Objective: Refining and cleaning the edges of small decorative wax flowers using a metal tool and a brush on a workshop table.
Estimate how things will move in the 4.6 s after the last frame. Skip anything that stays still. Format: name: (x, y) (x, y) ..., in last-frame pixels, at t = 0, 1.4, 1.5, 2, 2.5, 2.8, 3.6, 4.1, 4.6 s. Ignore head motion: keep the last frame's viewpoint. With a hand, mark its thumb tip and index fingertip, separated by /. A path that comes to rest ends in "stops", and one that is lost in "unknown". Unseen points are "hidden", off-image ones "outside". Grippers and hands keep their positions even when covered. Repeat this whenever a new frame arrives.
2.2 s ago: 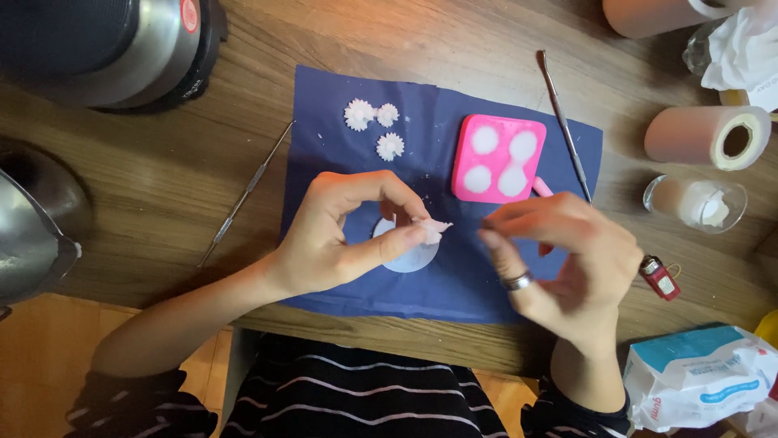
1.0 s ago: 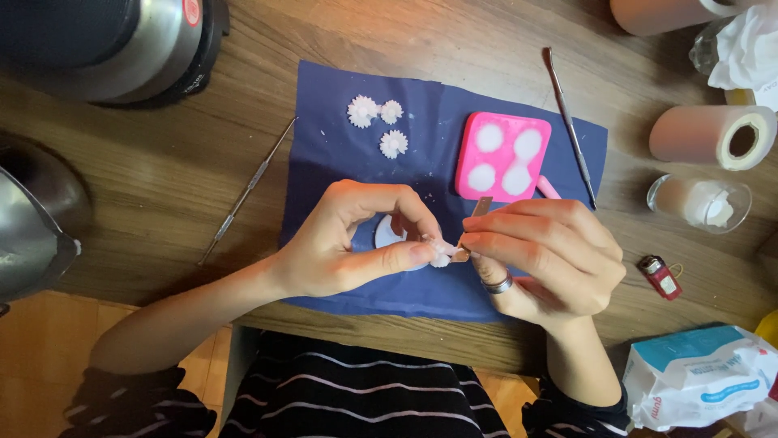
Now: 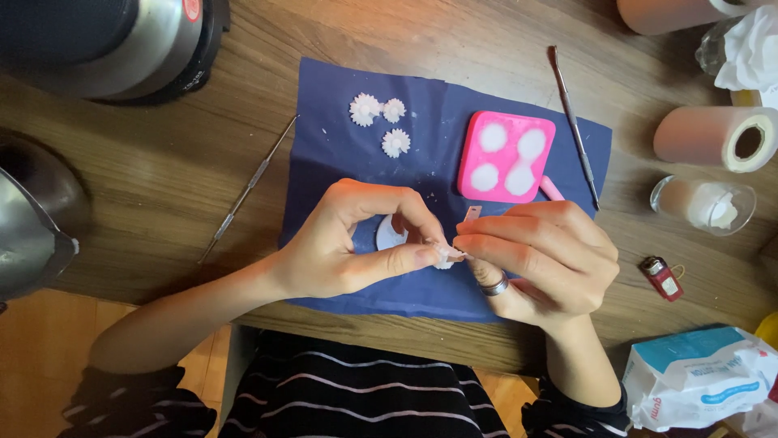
flat metal blade: (467, 235) (468, 236) (468, 236) (471, 235) (468, 235) (469, 235) (475, 235) (487, 253) (472, 265)
right hand: (479, 259)/(462, 241) (479, 256)/(466, 241) (481, 259)/(463, 243) (483, 252)/(462, 245) (481, 251)/(459, 246) (479, 246)/(459, 244) (487, 258)/(468, 242) (481, 230)/(468, 235) (456, 254)/(458, 259)

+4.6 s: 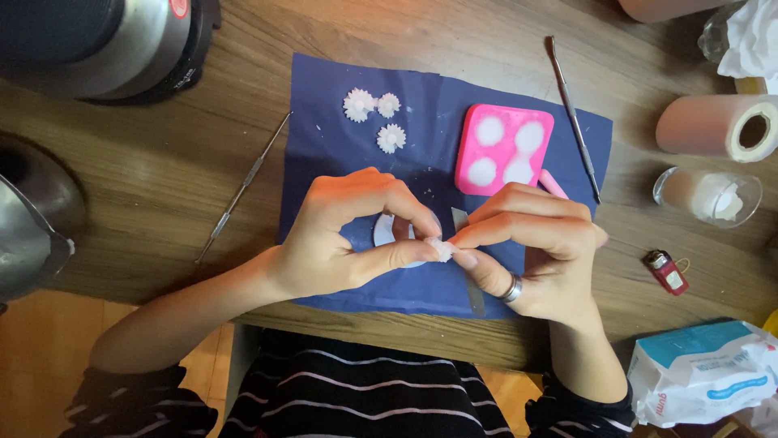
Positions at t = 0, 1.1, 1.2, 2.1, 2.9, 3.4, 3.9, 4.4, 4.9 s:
small white wax flower piece: (441, 249) (442, 258) (442, 258) (428, 214) (438, 243) (440, 247) (440, 253) (438, 259) (436, 259)
flat metal blade: (468, 260) (471, 258) (471, 258) (471, 206) (461, 222) (457, 228) stops
left hand: (441, 254)/(429, 243) (440, 256)/(439, 250) (441, 256)/(438, 250) (421, 217)/(426, 211) (433, 246)/(431, 239) (436, 249)/(430, 244) (438, 250)/(433, 247) stops
right hand: (451, 249)/(454, 254) (450, 251)/(450, 254) (451, 250)/(452, 253) (475, 210)/(522, 183) (470, 234)/(465, 226) (466, 236)/(459, 231) (467, 249)/(456, 235) (467, 252)/(453, 240) (470, 253)/(452, 240)

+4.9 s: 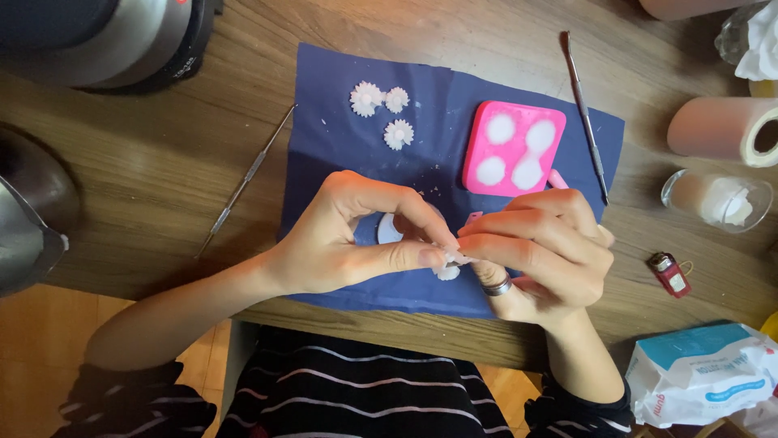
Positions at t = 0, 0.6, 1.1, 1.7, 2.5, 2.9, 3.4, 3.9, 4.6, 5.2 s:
small white wax flower piece: (447, 264) (451, 259) (451, 265) (450, 265) (450, 265) (449, 266) (447, 268) (447, 270) (442, 268) (427, 208)
flat metal blade: (468, 237) (480, 233) (480, 236) (486, 242) (476, 242) (471, 242) (467, 242) (464, 243) (478, 244) (497, 244)
left hand: (447, 256)/(449, 256) (446, 256)/(443, 250) (447, 260)/(442, 255) (448, 261)/(443, 258) (447, 263)/(444, 255) (448, 259)/(444, 256) (447, 260)/(442, 261) (447, 260)/(446, 259) (443, 259)/(441, 256) (423, 212)/(446, 191)
right hand: (483, 258)/(462, 244) (482, 248)/(481, 237) (479, 258)/(480, 240) (494, 259)/(489, 248) (481, 254)/(478, 246) (481, 266)/(475, 245) (482, 266)/(466, 248) (485, 263)/(465, 248) (493, 252)/(477, 248) (487, 253)/(491, 251)

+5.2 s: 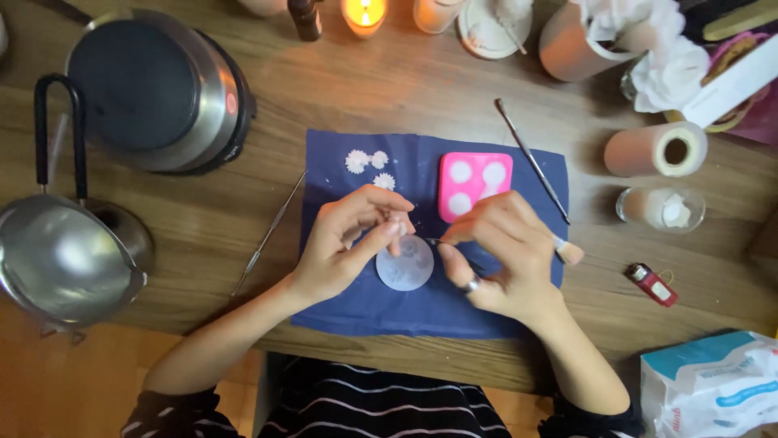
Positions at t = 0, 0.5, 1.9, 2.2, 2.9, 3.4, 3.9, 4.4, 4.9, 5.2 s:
small white wax flower piece: (397, 223) (417, 246) (409, 229) (412, 246) (413, 255) (419, 262) (421, 268) (424, 272) stops
flat metal blade: (447, 241) (435, 249) (442, 225) (437, 234) (437, 235) (439, 237) (442, 239) (445, 241) stops
left hand: (395, 226)/(410, 210) (417, 249)/(420, 239) (404, 226)/(415, 204) (407, 242)/(418, 234) (409, 253)/(417, 242) (412, 260)/(421, 250) (413, 264)/(422, 255) (417, 268)/(424, 259) stops
right hand: (439, 246)/(446, 248) (426, 252)/(434, 256) (449, 223)/(447, 225) (441, 231)/(440, 236) (435, 244)/(438, 247) (433, 246)/(437, 253) (430, 254)/(440, 260) (437, 257)/(445, 256) (444, 266)/(442, 257) (444, 270)/(441, 259)

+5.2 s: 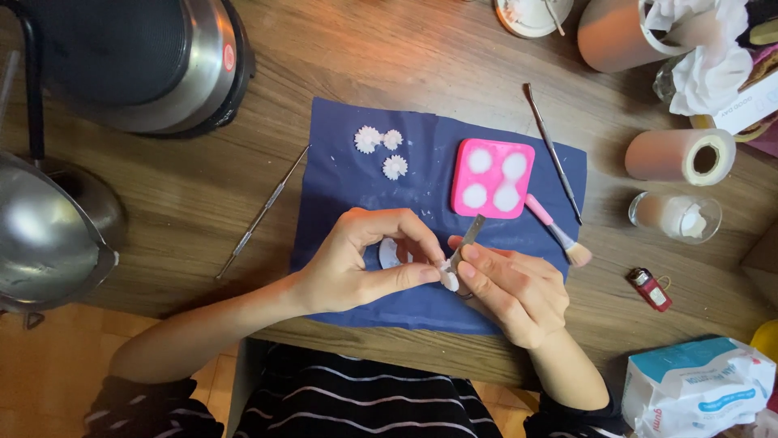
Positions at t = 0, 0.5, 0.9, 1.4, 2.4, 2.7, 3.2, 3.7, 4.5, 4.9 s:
small white wax flower piece: (449, 277) (450, 278) (451, 283) (449, 290) (441, 272) (441, 278) (438, 275) (443, 261) (435, 256) (432, 252)
left hand: (439, 272)/(444, 260) (439, 270)/(445, 261) (439, 275)/(443, 272) (437, 281)/(439, 281) (439, 265)/(445, 261) (441, 271)/(446, 271) (437, 268)/(444, 268) (434, 269)/(438, 228) (432, 254)/(420, 263) (419, 258)/(422, 261)
right hand: (459, 269)/(460, 259) (462, 271)/(461, 261) (463, 284)/(459, 264) (469, 282)/(464, 265) (460, 253)/(454, 259) (463, 262)/(459, 262) (454, 250)/(455, 265) (458, 263)/(462, 248) (452, 266)/(453, 251) (450, 263)/(452, 251)

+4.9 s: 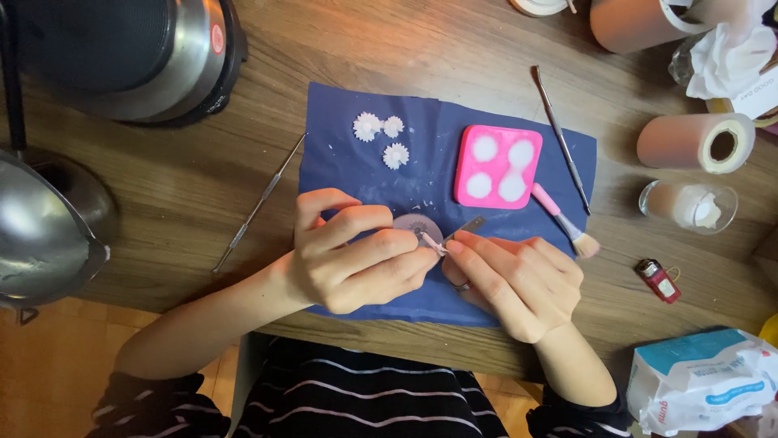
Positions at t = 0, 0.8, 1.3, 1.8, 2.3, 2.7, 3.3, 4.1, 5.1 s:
flat metal blade: (461, 234) (459, 238) (492, 229) (514, 245) (513, 251) (521, 254) (520, 250) (519, 252) (479, 243)
left hand: (420, 251)/(423, 254) (430, 244)/(433, 244) (428, 231)/(436, 228) (433, 230)/(434, 237) (438, 235)/(432, 241) (444, 240)/(429, 245) (448, 246)/(428, 252) (449, 257)/(420, 260) (435, 260)/(435, 253)
right hand: (452, 256)/(454, 244) (452, 261)/(452, 251) (483, 248)/(485, 242) (482, 249)/(465, 250) (474, 248)/(459, 249) (485, 249)/(465, 250) (478, 245)/(464, 247) (489, 264)/(463, 253) (468, 263)/(474, 254)

